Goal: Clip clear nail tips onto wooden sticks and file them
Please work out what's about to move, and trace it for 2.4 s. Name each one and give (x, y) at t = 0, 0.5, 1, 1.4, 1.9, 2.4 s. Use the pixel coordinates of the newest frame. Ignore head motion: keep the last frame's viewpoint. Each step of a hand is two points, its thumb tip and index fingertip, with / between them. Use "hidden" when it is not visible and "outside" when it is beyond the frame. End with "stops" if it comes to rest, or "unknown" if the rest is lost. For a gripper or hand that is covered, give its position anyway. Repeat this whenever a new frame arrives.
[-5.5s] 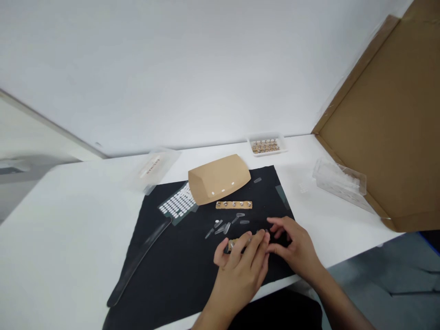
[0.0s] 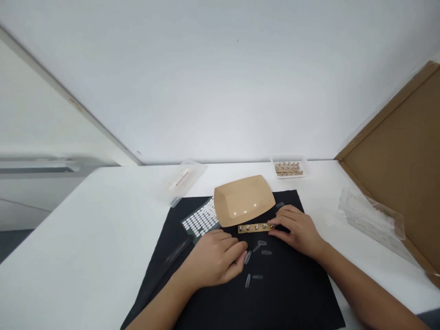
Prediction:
small clear plastic bag: (316, 224) (316, 224) (316, 224) (316, 224) (317, 222) (264, 248)
left hand: (245, 250)/(247, 251) (228, 239)/(238, 231) (218, 230)/(227, 224) (223, 233)/(235, 228) (226, 239)/(238, 235) (233, 250)/(241, 237)
right hand: (270, 232)/(270, 225) (283, 221)/(278, 211) (334, 219)/(328, 213) (327, 250)/(325, 226) (320, 227)/(315, 228) (281, 259)/(265, 267)

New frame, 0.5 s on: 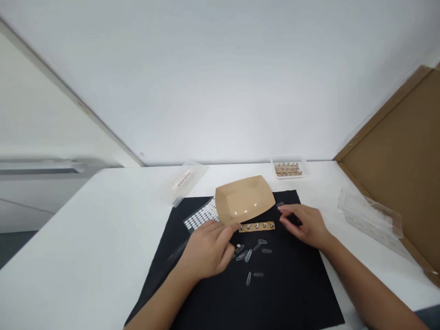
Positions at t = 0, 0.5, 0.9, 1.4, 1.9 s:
small clear plastic bag: (316, 223) (316, 223) (316, 223) (316, 222) (264, 245)
left hand: (229, 236)/(239, 229) (220, 228)/(229, 222) (225, 231)/(236, 226) (228, 236)/(239, 232) (235, 246)/(242, 234)
right hand: (283, 220)/(278, 209) (333, 218)/(327, 212) (326, 248)/(324, 225) (319, 226)/(314, 227) (280, 255)/(265, 262)

